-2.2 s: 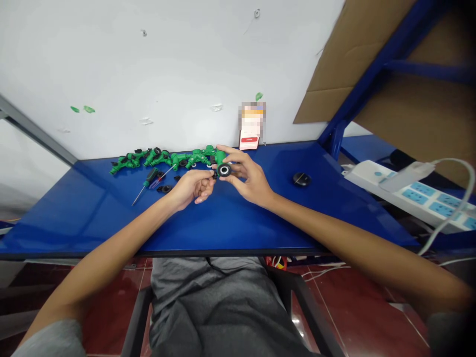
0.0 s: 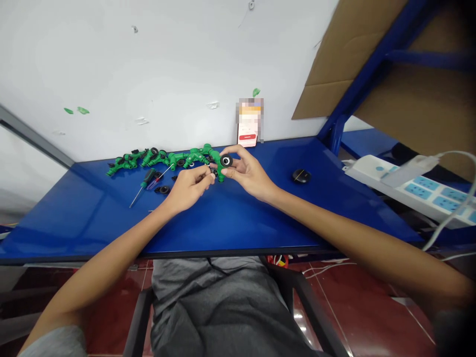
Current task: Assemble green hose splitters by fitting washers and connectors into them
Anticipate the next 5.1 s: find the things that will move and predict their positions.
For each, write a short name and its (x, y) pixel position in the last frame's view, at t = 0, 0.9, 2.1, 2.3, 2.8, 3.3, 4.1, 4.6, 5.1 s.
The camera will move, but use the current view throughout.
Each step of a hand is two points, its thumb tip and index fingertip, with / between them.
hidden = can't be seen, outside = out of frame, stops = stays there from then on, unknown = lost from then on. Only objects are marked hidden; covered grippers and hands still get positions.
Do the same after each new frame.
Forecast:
green hose splitter with black collar: (223, 166) (218, 170) (222, 165) (223, 165) (224, 163) (220, 163) (227, 178) (229, 180) (231, 174)
small black valve knob: (214, 173) (211, 177) (210, 169) (212, 169) (210, 169) (211, 165) hidden hidden (225, 173)
left hand: (215, 176)/(210, 187) (221, 180)/(212, 189) (212, 169)/(203, 184) (214, 167)/(208, 183) (208, 164)/(204, 182) (211, 170)/(211, 169) (212, 183)/(222, 184) (214, 185)/(226, 183) (224, 178)/(222, 178)
right hand: (218, 172)/(223, 157) (218, 178)/(216, 171) (223, 178)/(220, 171) (225, 179)/(222, 173) (221, 179)/(223, 169) (214, 170)/(223, 156) (215, 163)/(218, 169) (216, 162)/(225, 171) (224, 160)/(230, 163)

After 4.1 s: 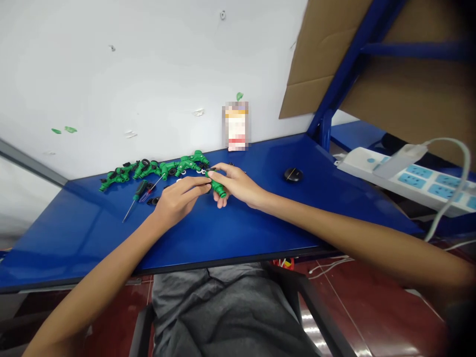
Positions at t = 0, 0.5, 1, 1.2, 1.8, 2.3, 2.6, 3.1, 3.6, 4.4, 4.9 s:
left hand: (202, 192)/(212, 192) (204, 194)/(215, 191) (213, 186)/(211, 186) (214, 183)/(205, 179) (213, 182)/(207, 183) (211, 186)/(211, 184) (212, 187)/(211, 185) (211, 186)/(209, 184) (204, 190)/(216, 188) (206, 195)/(215, 196) (209, 193)/(216, 188)
right hand: (202, 171)/(208, 176) (204, 170)/(214, 178) (211, 167)/(219, 169) (211, 170)/(217, 166) (209, 169)/(217, 167) (209, 169)/(218, 170) (209, 169)/(218, 171) (206, 167)/(218, 171) (207, 169)/(216, 177) (204, 172)/(216, 184) (208, 167)/(217, 175)

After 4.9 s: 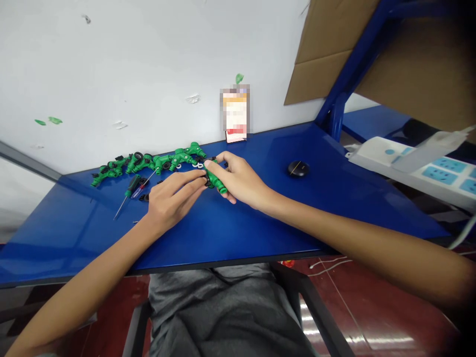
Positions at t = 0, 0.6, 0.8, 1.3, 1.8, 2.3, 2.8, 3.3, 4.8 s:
green hose splitter with black collar: (214, 179) (214, 181) (212, 177) (209, 172) (215, 164) (212, 168) (212, 167) (209, 168) (207, 172)
left hand: (202, 189)/(210, 183) (202, 187)/(209, 184) (202, 185)/(209, 180) (182, 168)/(187, 159) (172, 196)/(177, 192) (175, 192)/(177, 190) (171, 187)/(173, 187) (202, 188)/(202, 185) (204, 187)/(201, 185)
right hand: (201, 160)/(211, 169) (202, 162)/(211, 169) (201, 160)/(205, 166) (209, 160)/(212, 169) (216, 151)/(218, 164) (211, 158)/(219, 168) (211, 158)/(218, 167) (205, 160)/(208, 166) (207, 179)/(205, 165)

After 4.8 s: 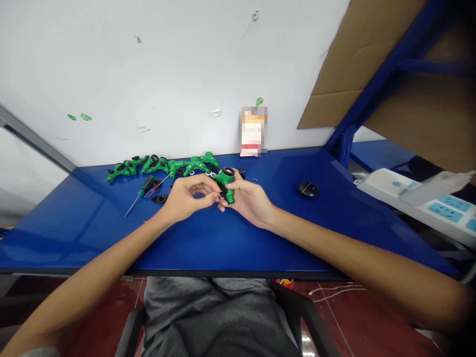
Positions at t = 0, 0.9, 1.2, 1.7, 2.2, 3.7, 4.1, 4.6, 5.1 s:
green and black screwdriver: (142, 191) (142, 191) (142, 191) (142, 191) (142, 191) (192, 164) (191, 164) (194, 171) (195, 176)
left hand: (222, 196)/(219, 194) (220, 193)/(219, 190) (223, 192)/(219, 192) (225, 192)/(218, 193) (223, 192)/(216, 194) (193, 168)/(186, 157) (190, 166)/(183, 156) (191, 176)/(193, 150) (192, 174)/(194, 161)

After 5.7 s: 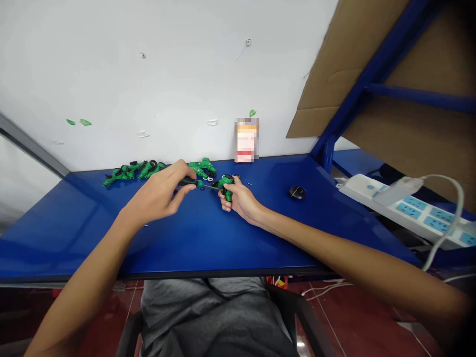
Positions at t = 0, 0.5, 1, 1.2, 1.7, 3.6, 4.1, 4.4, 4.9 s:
green hose splitter with black collar: (226, 185) (231, 181) (237, 167) (239, 165) (236, 167) hidden (231, 170) stops
green and black screwdriver: (196, 183) (198, 182) (198, 184) (201, 190) (207, 192) (208, 190) (203, 190) (207, 188) (206, 192)
left hand: (194, 185)/(196, 182) (196, 187)/(198, 183) (203, 184)/(202, 185) (213, 187)/(212, 196) (210, 195)/(204, 201) (205, 197)/(213, 187) (207, 193)/(217, 188) (202, 197)/(214, 186) (205, 195)/(212, 195)
right hand: (221, 185)/(228, 182) (225, 181)/(230, 176) (229, 173)/(236, 161) (230, 174)/(236, 159) (230, 172)/(231, 163) unknown

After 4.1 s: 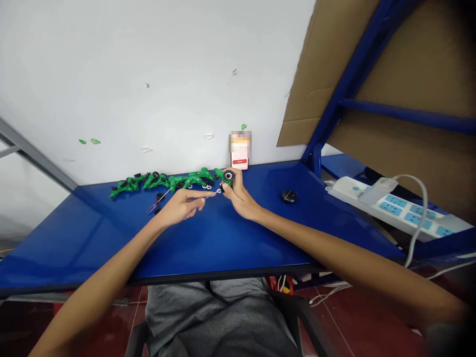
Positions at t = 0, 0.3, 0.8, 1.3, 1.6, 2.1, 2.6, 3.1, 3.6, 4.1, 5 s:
green hose splitter with black collar: (227, 178) (226, 179) (224, 179) (226, 178) (230, 178) (220, 187) (218, 196) (218, 192) (217, 195) (221, 201) (217, 192)
green and black screwdriver: (202, 197) (205, 195) (205, 199) (202, 194) (149, 179) (148, 190) (146, 206) stops
left hand: (206, 200)/(215, 196) (202, 204)/(213, 194) (204, 202)/(211, 202) (202, 195)/(207, 194) (153, 182)/(155, 185) (164, 179)/(166, 179) (213, 202)/(215, 196) (217, 203)/(214, 194) (211, 201)/(214, 202) (211, 204)/(219, 199) (198, 187)/(198, 185)
right hand: (222, 183)/(223, 173) (221, 182)/(222, 176) (220, 184)/(220, 176) (221, 180)/(224, 173) (233, 177)/(228, 176) (223, 187)/(219, 186) (213, 186)/(218, 196) (215, 184)/(214, 188) (214, 188)/(211, 189) (210, 190)/(215, 199) (218, 183)/(213, 189)

